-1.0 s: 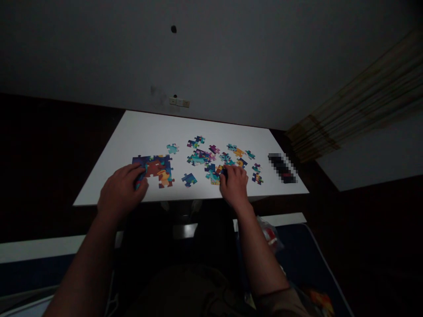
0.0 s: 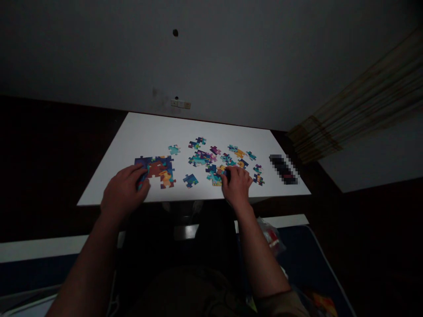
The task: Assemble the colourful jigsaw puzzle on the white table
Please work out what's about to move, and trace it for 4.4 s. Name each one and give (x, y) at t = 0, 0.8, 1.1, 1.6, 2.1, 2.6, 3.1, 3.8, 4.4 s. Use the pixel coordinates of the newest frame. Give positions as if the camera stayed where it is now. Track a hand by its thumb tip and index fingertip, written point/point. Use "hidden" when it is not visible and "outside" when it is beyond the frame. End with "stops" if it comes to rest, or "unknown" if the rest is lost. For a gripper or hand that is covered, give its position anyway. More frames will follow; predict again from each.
dark blue puzzle piece: (227, 175) (184, 183) (192, 176) (194, 175) (192, 176) (186, 183) (182, 162) (178, 160) (178, 161)
right hand: (225, 174)/(223, 169) (183, 180)/(179, 177) (191, 171)/(188, 170) (198, 170)/(192, 166) (196, 171)/(192, 167) (187, 181)/(181, 182) (186, 157)/(180, 153) (180, 159)/(176, 157) (179, 158)/(178, 156)

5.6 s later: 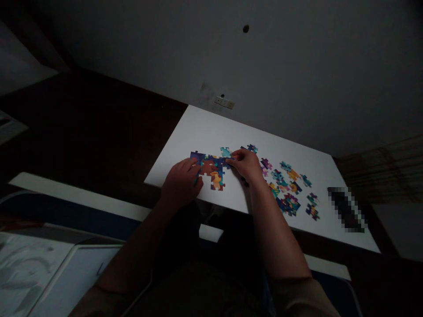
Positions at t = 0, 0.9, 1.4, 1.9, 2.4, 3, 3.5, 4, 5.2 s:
dark blue puzzle piece: (225, 162) (229, 161) (284, 182) (246, 190) stops
teal-blue puzzle piece: hidden hidden (249, 179) (249, 179) (246, 176) (226, 182) (216, 182) (243, 173) (245, 178)
right hand: (227, 161)/(230, 157) (232, 162)/(230, 157) (282, 186)/(281, 179) (253, 186)/(246, 182) (243, 177)/(247, 176) (225, 177)/(228, 173) (221, 179)/(216, 178) (242, 179)/(237, 173) (274, 183)/(271, 180)

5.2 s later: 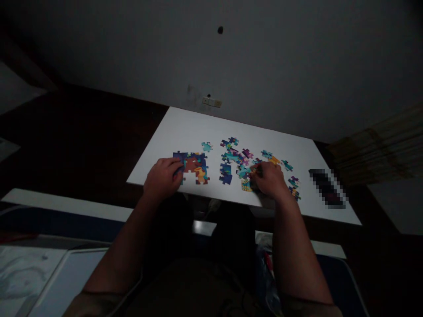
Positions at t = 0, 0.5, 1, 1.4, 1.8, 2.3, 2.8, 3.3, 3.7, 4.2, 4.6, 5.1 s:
partly assembled jigsaw section: (190, 165) (190, 165) (190, 165) (190, 165) (190, 165) (190, 165) (190, 165) (191, 164) (191, 163) (195, 156) stops
orange and teal puzzle piece: (254, 170) (205, 175) (197, 177) (208, 173) (207, 190) (205, 189) (201, 189) (202, 189) (204, 184) (210, 176) stops
left hand: (180, 171)/(184, 166) (181, 173)/(186, 168) (182, 173)/(187, 170) (181, 173)/(186, 170) (181, 173)/(187, 169) (181, 174)/(186, 168) (182, 174)/(187, 167) (181, 173)/(186, 167) (181, 171)/(186, 164) (187, 167)/(187, 156) (185, 168)/(185, 158) (185, 169)/(184, 159)
right hand: (255, 171)/(254, 169) (206, 171)/(207, 169) (195, 171)/(196, 171) (207, 165)/(208, 167) (204, 191)/(200, 187) (204, 196)/(196, 188) (198, 197)/(190, 194) (199, 198)/(190, 194) (199, 194)/(192, 188) (198, 194)/(202, 174) (243, 191)/(242, 181) (267, 188)/(267, 182)

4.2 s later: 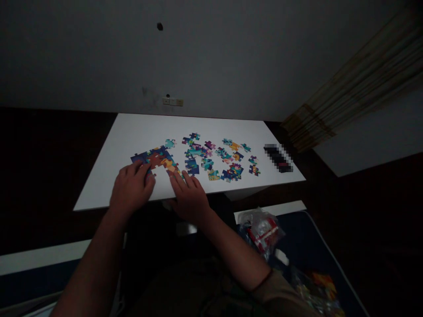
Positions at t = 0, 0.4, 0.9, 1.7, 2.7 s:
multicoloured dark puzzle piece: (235, 170) (235, 170) (234, 168) (253, 165) (243, 169)
right hand: (168, 199)/(168, 177) (211, 183)/(208, 173) (233, 173)/(232, 168) (251, 170)/(253, 165) (233, 172)/(236, 166)

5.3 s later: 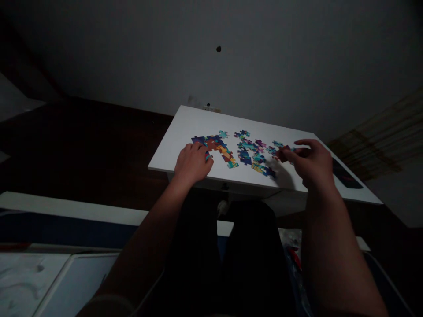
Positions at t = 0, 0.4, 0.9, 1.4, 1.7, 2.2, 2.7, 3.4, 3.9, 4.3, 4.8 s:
red-brown puzzle piece: hidden (217, 153) (215, 152) (215, 153) (216, 153) (217, 152) (224, 146) (214, 154) stops

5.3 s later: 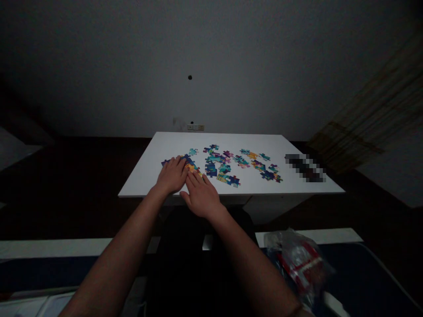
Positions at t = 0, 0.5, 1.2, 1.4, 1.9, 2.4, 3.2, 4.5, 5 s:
yellow-green puzzle piece: (223, 178) (222, 178) (219, 180) (211, 183) (214, 176) (207, 180) (207, 178) (207, 178) (214, 172)
left hand: (187, 167)/(187, 161) (190, 173)/(187, 163) (191, 176)/(192, 169) (191, 175)/(192, 169) (191, 175)/(192, 169) (191, 175)/(192, 169) stops
right hand: (181, 192)/(180, 178) (220, 189)/(214, 181) (221, 185)/(216, 178) (213, 186)/(210, 182) (212, 178)/(210, 174) (207, 178)/(205, 178) (208, 175)/(206, 174) (209, 175)/(204, 174) (217, 169)/(212, 168)

